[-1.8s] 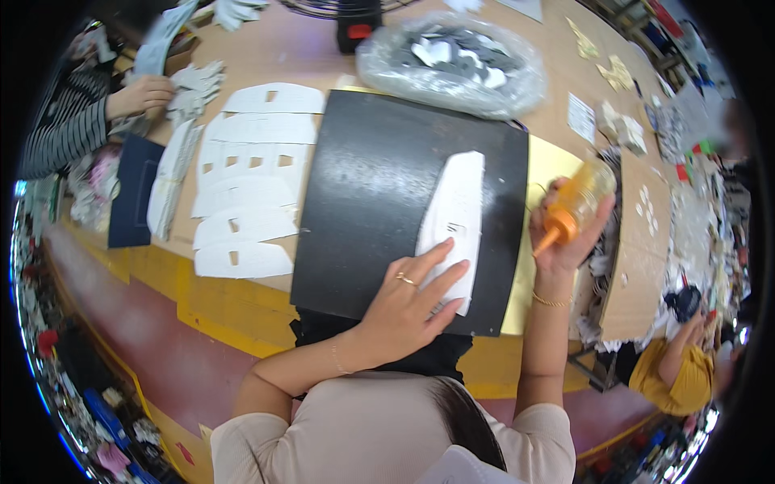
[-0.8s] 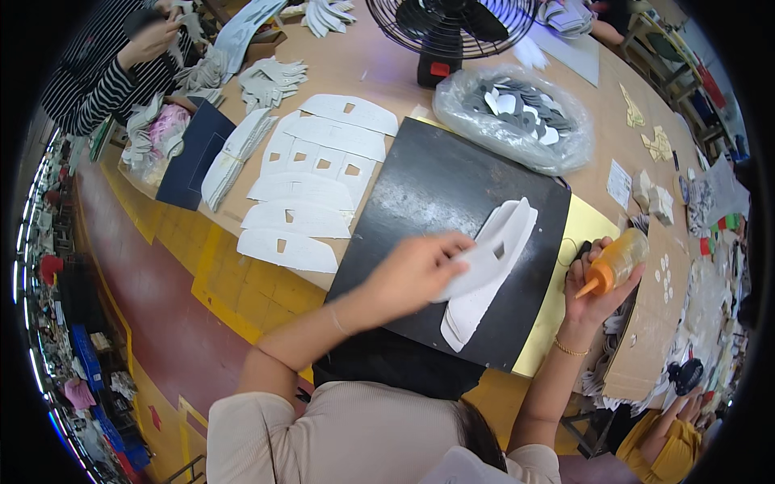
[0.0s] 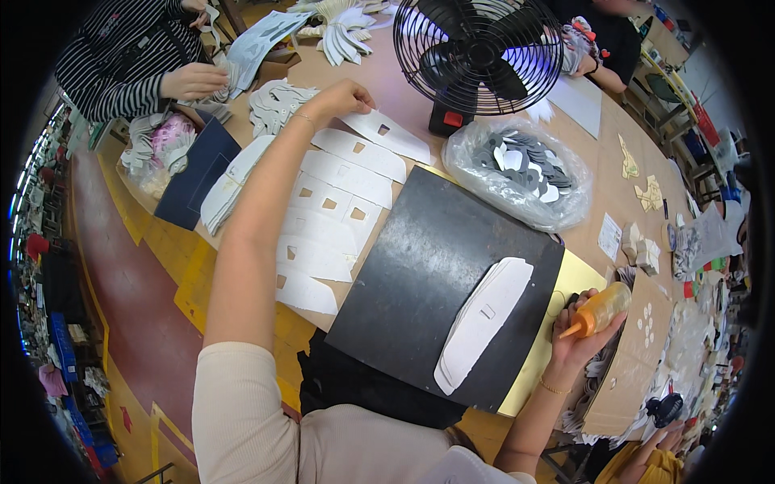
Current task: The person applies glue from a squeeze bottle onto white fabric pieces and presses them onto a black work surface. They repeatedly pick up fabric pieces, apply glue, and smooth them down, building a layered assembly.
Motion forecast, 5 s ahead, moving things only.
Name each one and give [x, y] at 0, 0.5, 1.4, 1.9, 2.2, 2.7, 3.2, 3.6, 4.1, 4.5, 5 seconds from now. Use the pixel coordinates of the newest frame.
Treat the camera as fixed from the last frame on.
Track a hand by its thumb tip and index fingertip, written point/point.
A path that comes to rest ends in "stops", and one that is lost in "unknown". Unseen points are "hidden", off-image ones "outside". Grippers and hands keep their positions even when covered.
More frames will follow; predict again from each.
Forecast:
orange glue squeeze bottle: [601, 310] [599, 308] [552, 273] [538, 281] [575, 277] [557, 290] [573, 307] [588, 311] [606, 314] [637, 338] [633, 331]
white fabric piece with cutout: [487, 312] [487, 312] [487, 312] [487, 312] [487, 312] [487, 312] [487, 312] [487, 312] [487, 312] [486, 324] [454, 195]
left hand: [366, 111]/[369, 109] [358, 107]/[359, 102] [431, 391]/[452, 373] [435, 392]/[448, 373] [436, 390]/[451, 368] [434, 376]/[449, 351] [436, 381]/[457, 349] [443, 380]/[459, 339] [445, 360]/[450, 325] [456, 346]/[470, 320] [424, 156]/[433, 153]
right hand: [624, 314]/[593, 292] [621, 313]/[593, 289] [553, 271]/[543, 262] [528, 282]/[528, 269] [608, 271]/[568, 255] [553, 291]/[552, 276] [599, 305]/[573, 280] [614, 313]/[593, 288] [635, 319]/[599, 291] [656, 347]/[638, 319] [651, 335]/[629, 312]

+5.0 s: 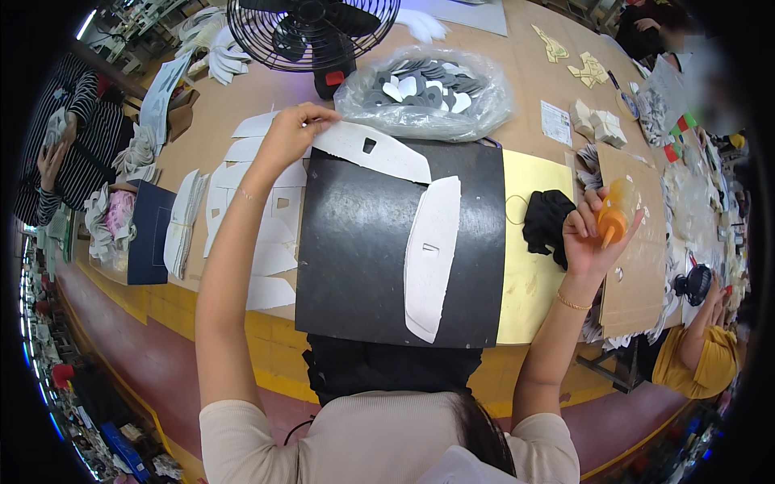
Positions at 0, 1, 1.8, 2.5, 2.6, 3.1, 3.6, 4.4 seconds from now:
orange glue squeeze bottle: [618, 211] [477, 183] [517, 188] [490, 215] [514, 210] [559, 201] [555, 200] [471, 179]
white fabric piece with cutout: [369, 146] [353, 142] stops
white fabric piece with cutout: [431, 250] [431, 250] [431, 250] [431, 250] [431, 250] [372, 202] [347, 170] [342, 170]
left hand: [324, 124]/[333, 117] [422, 339]/[433, 307] [423, 318]/[403, 268] [424, 316]/[410, 270] [424, 317]/[416, 274] [324, 188]/[330, 179] [309, 149]/[313, 142] [416, 339]/[427, 312]
right hand: [642, 209]/[604, 191] [464, 186]/[462, 173] [536, 173]/[507, 165] [487, 218]/[476, 201] [538, 193]/[500, 183] [588, 195]/[551, 175] [583, 193]/[548, 176] [455, 183]/[458, 172]

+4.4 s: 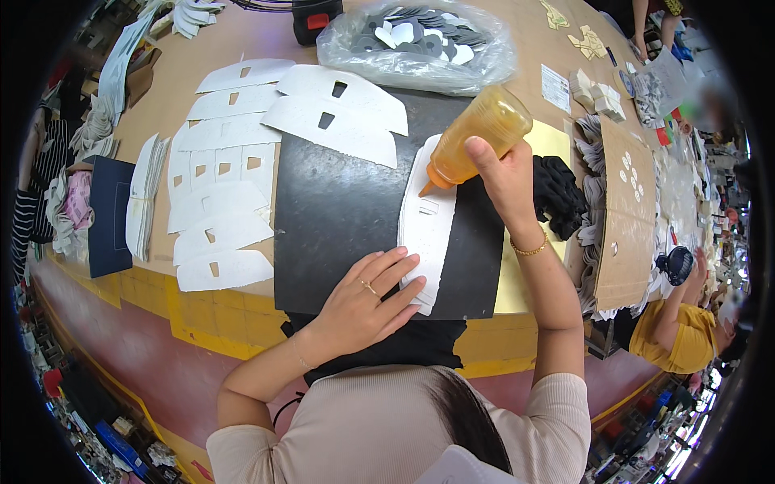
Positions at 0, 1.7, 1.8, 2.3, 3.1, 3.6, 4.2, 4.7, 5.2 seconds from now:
orange glue squeeze bottle: [477, 138] [481, 150] [478, 149] [573, 165] [569, 171] [569, 174] stops
white fabric piece with cutout: [427, 211] [427, 211] [427, 211] [427, 211] [427, 211] [427, 211] [440, 205] [307, 160] [311, 154]
left hand: [408, 310]/[422, 282] [418, 282]/[401, 235] [418, 282]/[400, 232] [418, 276]/[407, 224] [418, 242]/[398, 188] [412, 239]/[396, 204] [438, 224]/[435, 200] [288, 147]/[287, 140] [292, 133]/[291, 122]
right hand: [463, 141]/[459, 129] [472, 148]/[464, 140] [470, 144]/[460, 139] [604, 139]/[538, 155] [596, 157]/[545, 156] [600, 162]/[547, 159] [605, 163]/[553, 159] stops

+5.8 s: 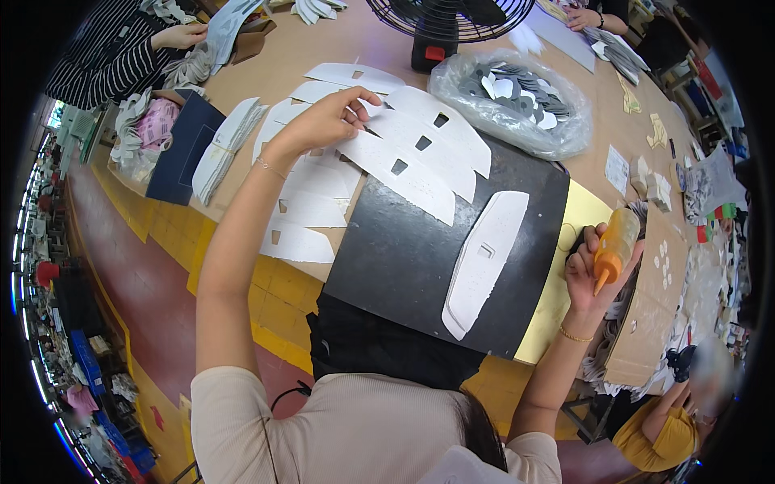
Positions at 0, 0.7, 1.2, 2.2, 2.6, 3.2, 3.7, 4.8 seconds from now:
orange glue squeeze bottle: [616, 244] [610, 245] [543, 205] [560, 219] [549, 231] [594, 246] [602, 250] [465, 304]
white fabric piece with cutout: [486, 253] [486, 253] [486, 253] [486, 253] [486, 253] [486, 253] [490, 250] [433, 220]
left hand: [353, 136]/[376, 109] [360, 134]/[370, 113] [451, 333]/[465, 306] [460, 297]/[456, 249] [461, 297]/[459, 249] [463, 293]/[468, 250] [467, 286]/[491, 250] [428, 207]/[440, 183]
right hand: [641, 242]/[601, 227] [637, 244]/[598, 223] [528, 205]/[529, 193] [552, 218]/[549, 206] [541, 231]/[538, 216] [624, 243]/[592, 222] [628, 249]/[593, 227] [460, 332]/[429, 274]

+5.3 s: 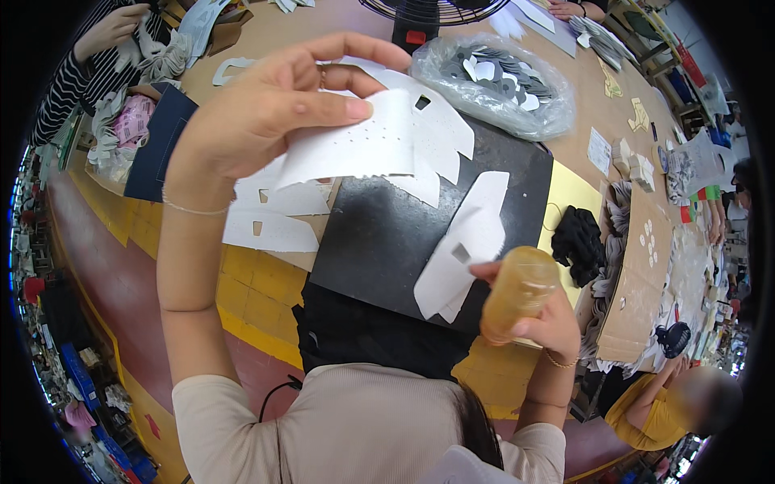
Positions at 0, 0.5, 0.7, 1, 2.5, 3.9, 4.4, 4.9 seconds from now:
orange glue squeeze bottle: [518, 295] [547, 298] [551, 295] [563, 292] [586, 261] [557, 205] [519, 198] [581, 211]
white fabric piece with cutout: [363, 136] [379, 204] [372, 188] [363, 180] stops
white fabric piece with cutout: [460, 255] [479, 279] [479, 279] [479, 279] [497, 237] [467, 240] stops
left hand: [375, 121]/[408, 72] [358, 186]/[391, 137] [342, 166]/[364, 126] [330, 158]/[349, 123] [486, 241]/[491, 223] [443, 317]/[453, 298] [443, 314]/[451, 296] [445, 273]/[438, 235]
right hand: [506, 331]/[487, 272] [567, 306]/[521, 285] [575, 307]/[528, 281] [589, 305]/[540, 277] [619, 249]/[569, 248] [584, 195]/[542, 178] [506, 198]/[502, 186] [615, 207]/[560, 192]

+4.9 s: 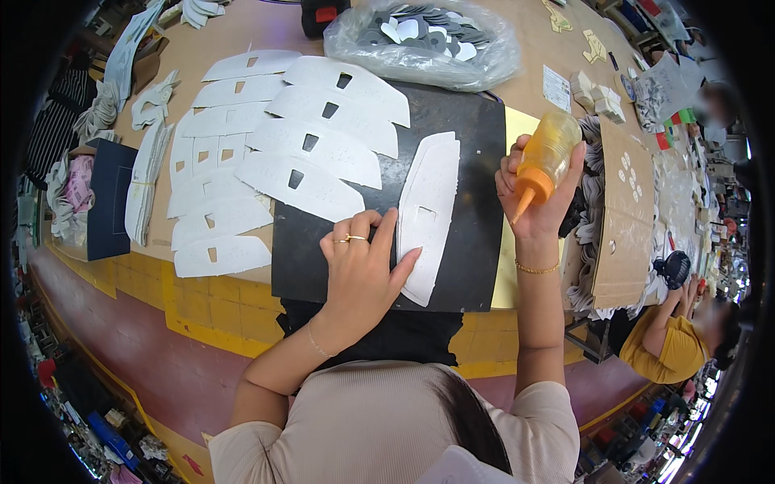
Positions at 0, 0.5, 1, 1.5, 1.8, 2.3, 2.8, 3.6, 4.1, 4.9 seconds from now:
orange glue squeeze bottle: [546, 157] [552, 163] [555, 163] [564, 162] [557, 161] [559, 161] [523, 152] [463, 157] [493, 150] [552, 159]
white fabric piece with cutout: [426, 214] [426, 214] [433, 215] [388, 249] [299, 229] [289, 216] stops
left hand: [410, 254]/[393, 216] [411, 255]/[402, 221] [418, 251]/[411, 221] [355, 268]/[348, 204] [272, 224]/[268, 165] [258, 193]/[260, 147] [316, 254]/[314, 227] [415, 312]/[418, 293] [414, 311]/[416, 294] [407, 247]/[390, 205]
right hand: [585, 146]/[518, 141] [591, 154]/[528, 142] [589, 155]/[533, 144] [597, 156]/[540, 142] [589, 153]/[534, 140] [591, 154]/[537, 139] [552, 146]/[519, 122] [471, 146]/[451, 139] [481, 151]/[478, 138] [586, 148]/[525, 143]

